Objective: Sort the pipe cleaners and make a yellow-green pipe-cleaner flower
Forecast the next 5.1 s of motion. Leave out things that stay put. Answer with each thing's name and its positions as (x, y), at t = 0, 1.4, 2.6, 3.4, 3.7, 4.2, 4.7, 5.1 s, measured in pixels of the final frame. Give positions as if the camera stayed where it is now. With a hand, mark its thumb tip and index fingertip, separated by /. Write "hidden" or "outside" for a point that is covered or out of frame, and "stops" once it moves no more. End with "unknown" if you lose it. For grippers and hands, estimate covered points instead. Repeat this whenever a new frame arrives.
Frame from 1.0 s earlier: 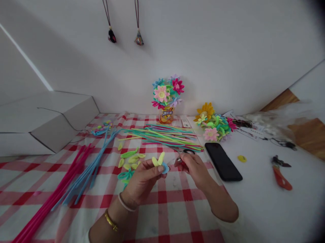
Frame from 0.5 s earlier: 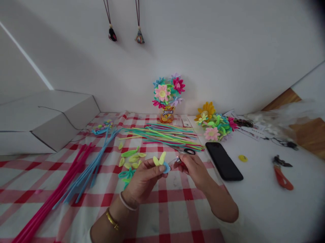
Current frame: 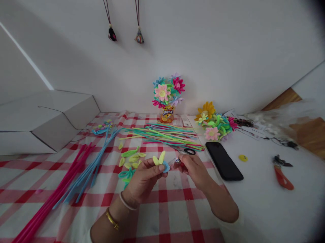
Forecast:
yellow-green pipe-cleaner flower with blue center: (162, 164) (163, 164) (162, 164) (158, 159) (160, 161) (161, 159) stops
red lighter: (178, 163) (178, 162) (178, 164) (173, 175) stops
clear glue stick: (171, 162) (171, 162) (171, 162) (168, 156) (170, 158) (181, 149) (174, 161) (172, 163)
left hand: (165, 166)/(164, 166) (165, 166)/(164, 166) (165, 166)/(164, 165) (160, 161)/(159, 161) (162, 164)/(162, 163) (164, 162)/(163, 163) (165, 163)/(163, 163) (167, 164)/(165, 164)
right hand: (181, 156)/(176, 169) (180, 156)/(177, 169) (180, 156)/(178, 170) (170, 164)/(167, 165) (168, 164)/(167, 161) (180, 152)/(179, 153) (176, 161)/(175, 159) (175, 163)/(172, 163)

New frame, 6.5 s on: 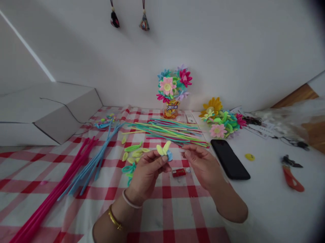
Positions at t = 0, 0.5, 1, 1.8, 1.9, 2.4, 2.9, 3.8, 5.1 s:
yellow-green pipe-cleaner flower with blue center: (166, 153) (167, 154) (170, 159) (169, 158) (169, 158) (170, 161) (171, 162) (142, 140) (139, 139)
clear glue stick: (182, 151) (177, 158) (175, 161) (179, 160) (179, 160) (183, 159) (185, 158) hidden hidden
left hand: (169, 157)/(165, 158) (173, 162)/(169, 160) (170, 161)/(169, 160) (170, 162)/(169, 157) (170, 161)/(168, 157) (171, 164)/(169, 157) (172, 166)/(170, 159) (140, 143)/(140, 143) (138, 142)/(137, 142)
right hand: (186, 152)/(183, 149) (179, 159)/(175, 155) (178, 160)/(175, 158) (182, 157)/(180, 161) (182, 157)/(181, 161) (183, 157)/(189, 167) (185, 156)/(195, 168) (190, 155)/(187, 156) (158, 156)/(158, 160)

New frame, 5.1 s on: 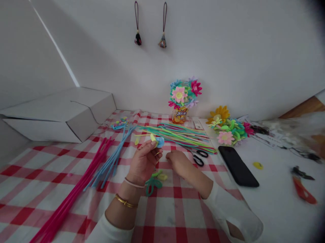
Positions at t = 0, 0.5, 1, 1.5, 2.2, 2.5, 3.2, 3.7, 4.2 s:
yellow-green pipe-cleaner flower with blue center: (157, 140) (174, 154) (178, 161) (182, 169) (184, 170) (183, 170) (186, 174) (181, 163) (181, 162)
yellow-green pipe-cleaner petal: hidden (194, 158) (196, 155) (189, 168) (188, 170) (187, 168) (191, 174) (185, 163) (185, 162)
left hand: (156, 143)/(155, 142) (174, 154)/(173, 153) (179, 161)/(177, 159) (184, 168)/(182, 167) (186, 171)/(186, 168) (187, 173)/(186, 168) (191, 179)/(189, 176) (186, 166)/(183, 164) (185, 164)/(181, 160)
right hand: (170, 158)/(168, 161) (193, 150)/(192, 151) (196, 157)/(196, 151) (191, 167)/(190, 162) (188, 167)/(190, 162) (187, 166)/(189, 161) (187, 164)/(188, 160) (187, 158)/(187, 157) (187, 158)/(187, 157)

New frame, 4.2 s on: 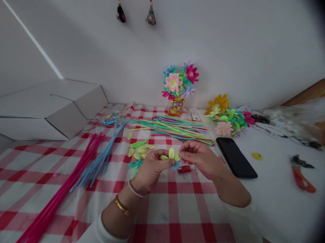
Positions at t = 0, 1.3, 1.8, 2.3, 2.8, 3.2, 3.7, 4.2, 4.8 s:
yellow-green pipe-cleaner flower with blue center: (173, 158) (144, 138) (157, 145) (170, 157) (174, 161) (176, 162) (175, 161) (174, 159) (173, 155)
yellow-green pipe-cleaner petal: (177, 157) (138, 133) (153, 140) (168, 151) (172, 155) (173, 157) (173, 156) (171, 155) (171, 152)
yellow-green pipe-cleaner petal: hidden (156, 173) (170, 165) (192, 154) (184, 159) (182, 158) (181, 157) (179, 157) (179, 152)
left hand: (177, 160)/(174, 156) (143, 136)/(143, 136) (157, 144)/(155, 143) (173, 157)/(168, 152) (177, 163)/(173, 158) (178, 165)/(173, 159) (179, 164)/(174, 158) (178, 163)/(174, 158) (178, 160)/(175, 154)
right hand: (179, 153)/(180, 152) (164, 154)/(164, 153) (170, 165)/(167, 167) (190, 158)/(191, 156) (187, 159)/(186, 158) (184, 159)/(184, 159) (183, 158)/(185, 159) (180, 158)/(181, 159) (178, 157)/(176, 158)

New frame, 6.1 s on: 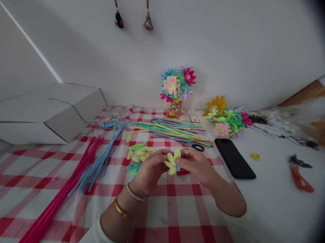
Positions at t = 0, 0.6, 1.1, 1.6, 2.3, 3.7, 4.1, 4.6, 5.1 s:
yellow-green pipe-cleaner flower with blue center: (174, 163) (173, 157) (177, 160) (177, 165) (174, 161) (169, 157) (171, 158) (183, 172) (127, 142)
clear glue stick: hidden hidden hidden hidden hidden hidden (190, 148) (181, 161) (126, 130)
yellow-green pipe-cleaner petal: (171, 158) (168, 154) (173, 158) (173, 164) hidden hidden hidden hidden hidden
yellow-green pipe-cleaner petal: (177, 155) (175, 150) (179, 152) (177, 156) (168, 154) (162, 150) (166, 153) (176, 164) (117, 138)
left hand: (169, 156)/(173, 155) (170, 153)/(169, 152) (159, 145)/(157, 150) (172, 157)/(174, 161) (174, 159)/(173, 159) (167, 153)/(165, 154) (174, 159)/(173, 157) (183, 174)/(183, 168) (125, 143)/(125, 139)
right hand: (175, 159)/(174, 161) (176, 158)/(173, 158) (180, 160)/(177, 155) (180, 165)/(179, 162) (180, 157)/(181, 156) (194, 154)/(189, 152) (190, 149)/(188, 151) (182, 161)/(182, 161) (183, 171)/(180, 166)

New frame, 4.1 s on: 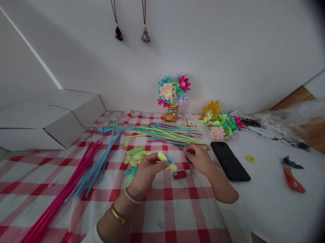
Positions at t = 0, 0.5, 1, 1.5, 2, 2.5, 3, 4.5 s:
yellow-green pipe-cleaner flower with blue center: (168, 161) (179, 175) (124, 147) (170, 170) (173, 177) (170, 173) (174, 176) (174, 175)
red lighter: (180, 174) (179, 174) (178, 174) (183, 151) (185, 163) (184, 158) (186, 164) (186, 166)
clear glue stick: (186, 151) (177, 164) (124, 135) (173, 163) hidden hidden hidden hidden
yellow-green pipe-cleaner petal: (162, 157) (172, 167) (115, 142) (164, 163) (168, 168) (164, 164) (168, 167) (168, 166)
left hand: (170, 162)/(169, 160) (178, 177)/(179, 171) (123, 148)/(123, 144) (170, 172)/(170, 166) (172, 179)/(172, 174) (169, 175)/(168, 170) (173, 178)/(173, 174) (174, 177)/(173, 174)
right hand: (186, 153)/(185, 154) (177, 164)/(178, 165) (180, 175)/(177, 169) (184, 152)/(182, 158) (183, 153)/(185, 167) (185, 153)/(184, 161) (186, 156)/(186, 162) (185, 157)/(187, 164)

